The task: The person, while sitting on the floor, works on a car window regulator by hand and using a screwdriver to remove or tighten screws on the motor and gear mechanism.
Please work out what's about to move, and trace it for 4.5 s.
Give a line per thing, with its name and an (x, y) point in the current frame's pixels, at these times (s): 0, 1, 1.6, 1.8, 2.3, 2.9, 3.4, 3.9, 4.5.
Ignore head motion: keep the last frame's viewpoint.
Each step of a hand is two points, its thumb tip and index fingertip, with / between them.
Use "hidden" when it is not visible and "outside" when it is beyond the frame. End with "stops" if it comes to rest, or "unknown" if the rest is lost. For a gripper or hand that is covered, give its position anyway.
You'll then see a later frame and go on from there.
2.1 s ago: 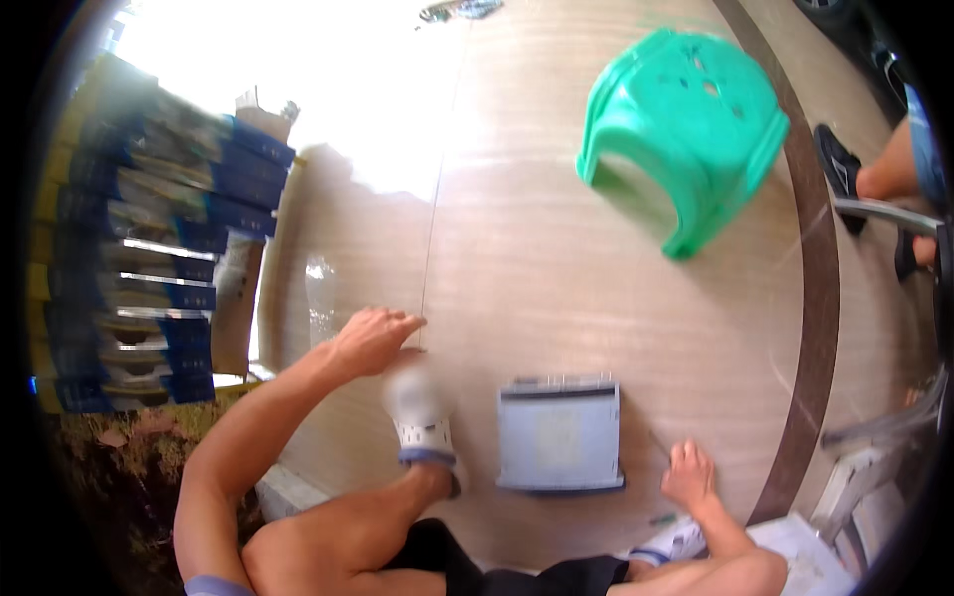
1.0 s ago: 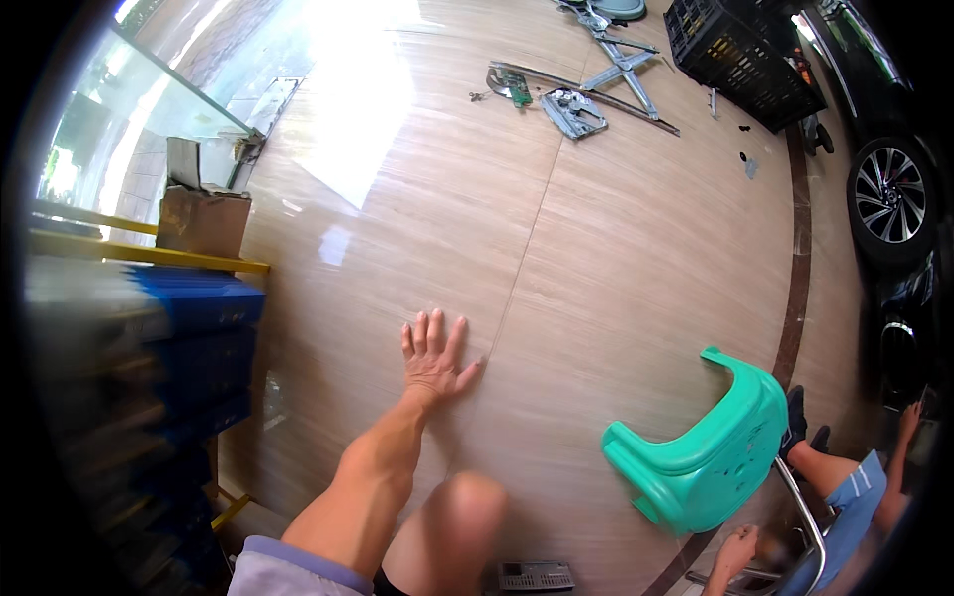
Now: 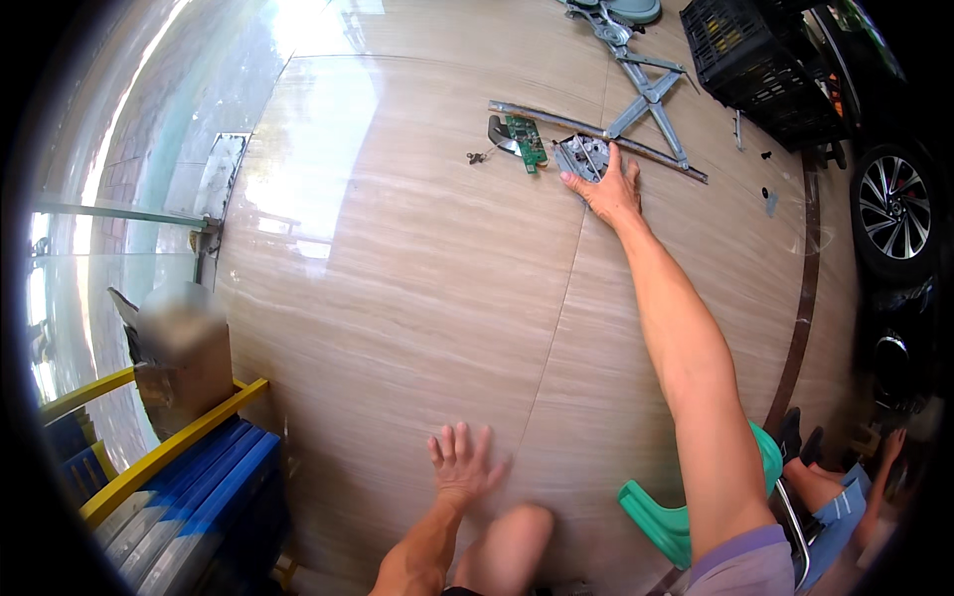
metal car window regulator with motor: (641, 83) (641, 83) (641, 83) (641, 83) (641, 83) (641, 83) (638, 87) (629, 135) (605, 320)
red-handled screwdriver: (635, 185) (620, 347) (607, 589) (611, 565) (619, 482) (614, 330) (602, 151) (587, 209) (568, 424)
CD drive mechanism with green circuit board: (578, 155) (598, 329) (588, 581) (598, 586) (601, 566) (606, 573) stops
left hand: (503, 459)/(486, 429) (491, 458)/(473, 427) (484, 441)/(460, 403) (492, 439)/(468, 402) (479, 438)/(458, 404) (488, 447)/(472, 417) (495, 459)/(482, 432) (489, 452)/(475, 422) (486, 425)/(474, 397)
right hand: (562, 177)/(618, 141) (588, 351)/(616, 333) (589, 595)/(597, 581) (599, 592)/outside (598, 566)/(609, 567) (606, 331)/(605, 320) (594, 145)/(603, 126) (579, 216)/(585, 199) (563, 423)/(564, 410)

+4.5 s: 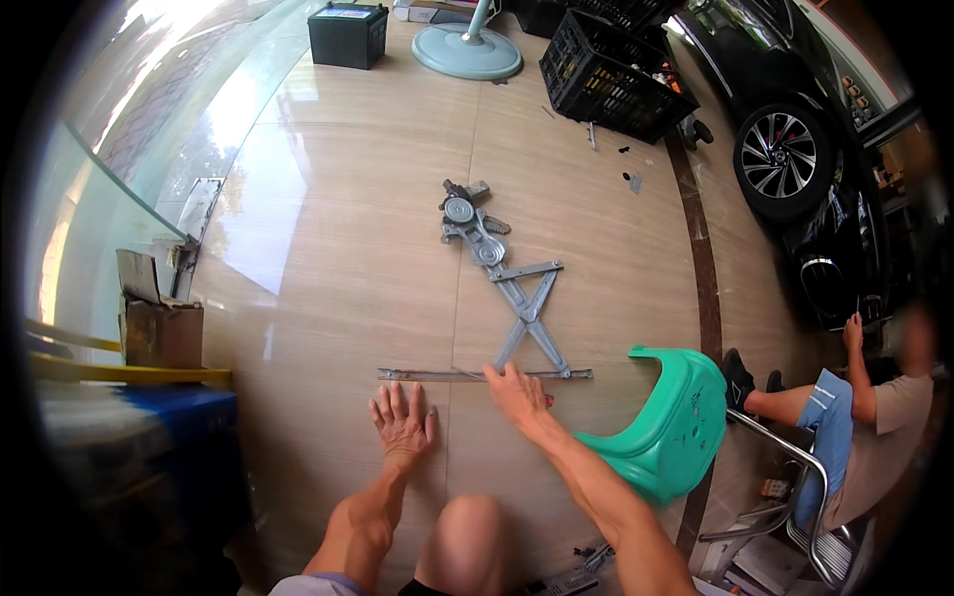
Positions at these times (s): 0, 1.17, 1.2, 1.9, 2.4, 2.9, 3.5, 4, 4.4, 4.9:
metal car window regulator with motor: (511, 291) (507, 485) (507, 485) (500, 480) stops
red-handled screwdriver: (499, 381) (482, 558) (483, 557) (634, 580) (626, 568) (619, 563) (676, 574) (629, 554) (514, 573) (552, 574)
grey metal car stereo unit: (566, 583) (566, 583) (566, 583) (566, 583) (566, 583) (566, 583) (566, 583) (566, 583) (554, 577) (590, 584)
left hand: (427, 404)/(411, 376) (311, 509)/(301, 492) (312, 513)/(301, 497) (409, 542)/(412, 529) outside outside outside outside outside outside
right hand: (494, 381)/(492, 369) (475, 549)/(472, 541) (475, 549)/(472, 541) (627, 583)/(637, 578) (612, 576)/(629, 572) (609, 572)/(628, 564) (671, 584)/(681, 569) (633, 560)/(635, 548) (503, 579)/(504, 563) (547, 580)/(544, 566)

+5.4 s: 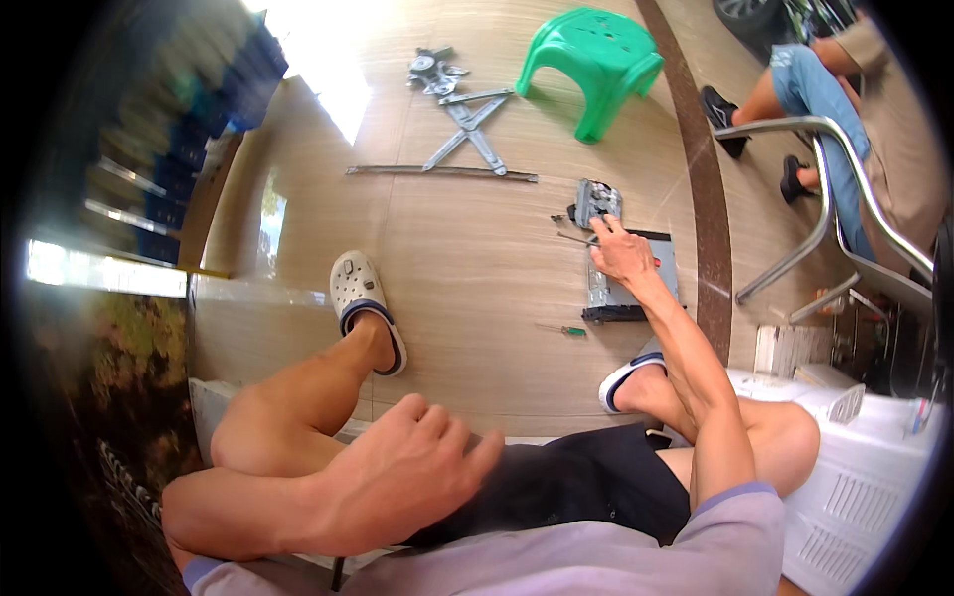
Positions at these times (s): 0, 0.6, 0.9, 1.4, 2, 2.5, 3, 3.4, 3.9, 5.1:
metal car window regulator with motor: (462, 115) (462, 115) (463, 123) (462, 165) (484, 212) (416, 103) (412, 282) (387, 283) (403, 191) (425, 201)
red-handled screwdriver: (608, 250) (517, 165) (507, 193) hidden hidden hidden (596, 179) (584, 189) (592, 193) (664, 39)
left hand: (463, 472)/(485, 429) (414, 408)/(421, 385) (421, 370)/(449, 334) (453, 344)/(468, 288) (364, 267)/(356, 227) (207, 55)/(286, 78) (256, 201)/(333, 249) (250, 252)/(315, 287) (302, 231)/(334, 250) (371, 204)/(367, 215)
right hand: (598, 249)/(597, 221) (492, 146)/(508, 140) (485, 173)/(499, 156) (473, 224)/(485, 227) (502, 282)/(515, 277) (512, 233)/(523, 231) (543, 185)/(540, 182) (533, 186)/(530, 184) (546, 185)/(541, 177) (595, 0)/outside

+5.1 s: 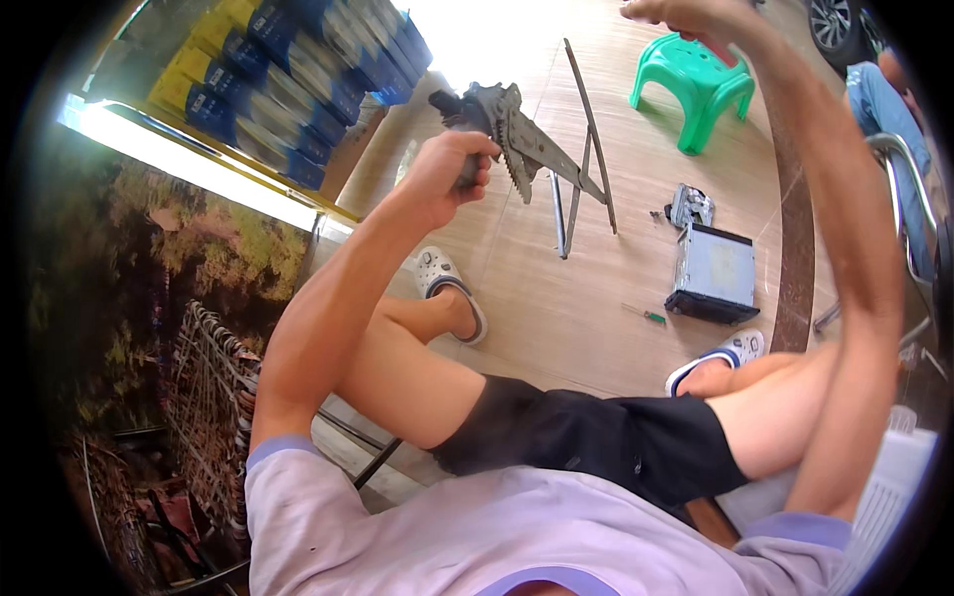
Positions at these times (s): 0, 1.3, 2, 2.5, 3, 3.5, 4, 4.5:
metal car window regulator with motor: (529, 146) (548, 148) (557, 166) (566, 166) (574, 163) (582, 161) (583, 150) (587, 150)
red-handled screwdriver: (701, 39) (666, 175) (645, 187) (636, 184) (635, 188) (648, 172) (656, 176) (674, 156)
small metal screw: hidden hidden hidden (540, 162) (543, 165) (557, 158) (563, 152) (577, 142)
left hand: (491, 142)/(487, 149) (488, 146)/(488, 152) (498, 172)/(497, 179) (517, 176)/(515, 181) (528, 182)/(520, 187) (542, 181)/(530, 187) (549, 173)/(535, 179) unknown
right hand: (642, 13)/(640, 4) (677, 187)/(665, 166) (650, 199)/(646, 188) (644, 195)/(642, 185) (647, 199)/(661, 215) (676, 182)/(669, 153) (695, 157)/(683, 153) (711, 149)/(708, 116)

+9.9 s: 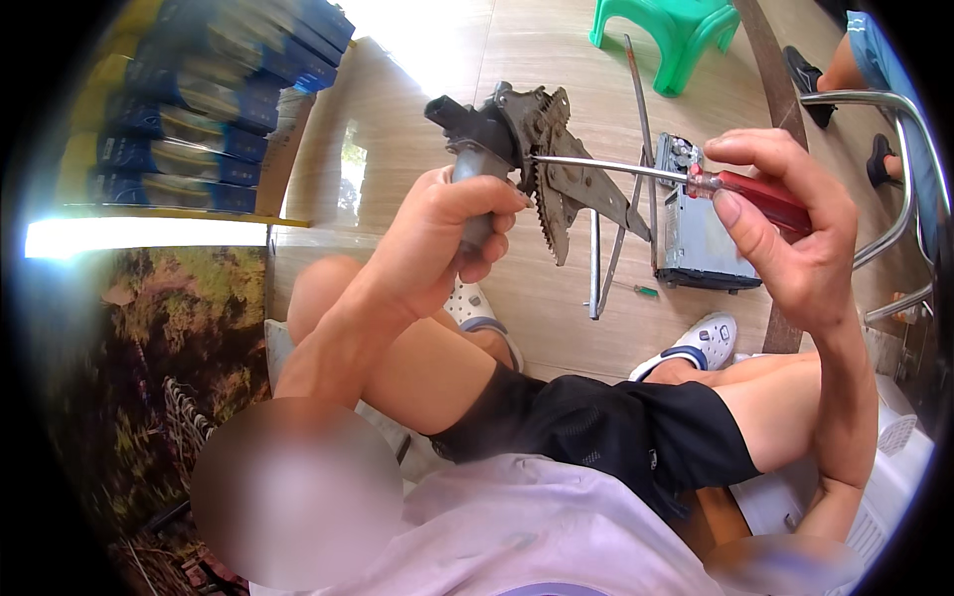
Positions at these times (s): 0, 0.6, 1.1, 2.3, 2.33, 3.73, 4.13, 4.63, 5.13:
metal car window regulator with motor: (560, 161) (563, 165) (554, 164) (549, 158) (547, 158) (553, 161) (566, 173) (539, 184) (549, 180)
red-handled screwdriver: (689, 180) (684, 172) (670, 178) (622, 179) (622, 179) (633, 167) (671, 150) (735, 258) (736, 256)
small metal screw: (534, 158) (537, 163) (542, 165) (555, 173) (553, 174) (557, 162) (596, 138) hidden hidden
left hand: (517, 190)/(498, 206) (526, 201)/(508, 219) (527, 204)/(506, 223) (545, 210)/(531, 220) (543, 210)/(529, 222) (543, 206)/(527, 223) (533, 203)/(526, 216) (509, 209)/(506, 218) (521, 208)/(518, 219)
right hand: (733, 201)/(725, 155) (727, 186)/(704, 147) (644, 182)/(642, 170) (572, 179)/(578, 168) (571, 179)/(577, 168) (570, 172)/(571, 162) (608, 156)/(608, 143) (710, 239)/(712, 233) (710, 243)/(711, 234)

